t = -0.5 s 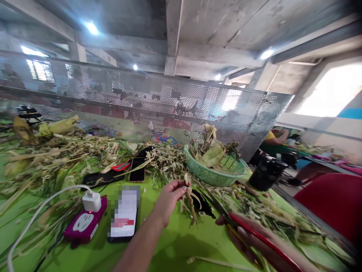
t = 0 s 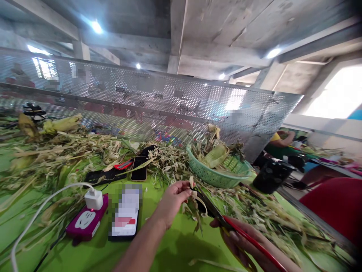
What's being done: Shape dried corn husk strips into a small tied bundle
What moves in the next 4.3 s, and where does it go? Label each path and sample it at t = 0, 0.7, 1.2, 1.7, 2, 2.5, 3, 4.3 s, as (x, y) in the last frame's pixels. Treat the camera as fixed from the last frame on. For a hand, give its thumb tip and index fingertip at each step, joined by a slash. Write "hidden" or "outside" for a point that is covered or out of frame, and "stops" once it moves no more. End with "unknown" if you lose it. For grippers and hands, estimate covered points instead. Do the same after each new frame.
dried corn husk strip bundle: (194, 199) (196, 204) (196, 205) (197, 205) (199, 208) (200, 209) (196, 205) (197, 198)
scissors with red and yellow handles: hidden (225, 222) (223, 217) (225, 215) (223, 215) (222, 216) (236, 207) (222, 193)
left hand: (194, 190)/(195, 185) (196, 194)/(196, 194) (195, 194)/(194, 194) (197, 194)/(195, 194) (199, 196)/(197, 197) (200, 199)/(198, 198) (196, 197)/(197, 190) (202, 195)/(197, 195)

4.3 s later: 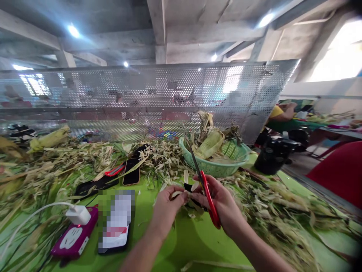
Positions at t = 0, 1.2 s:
dried corn husk strip bundle: (186, 196) (170, 188)
scissors with red and yellow handles: (206, 189) (209, 200)
left hand: (189, 192)/(186, 193) (169, 178)/(167, 180)
right hand: (192, 193)/(195, 179) (199, 200)/(193, 193)

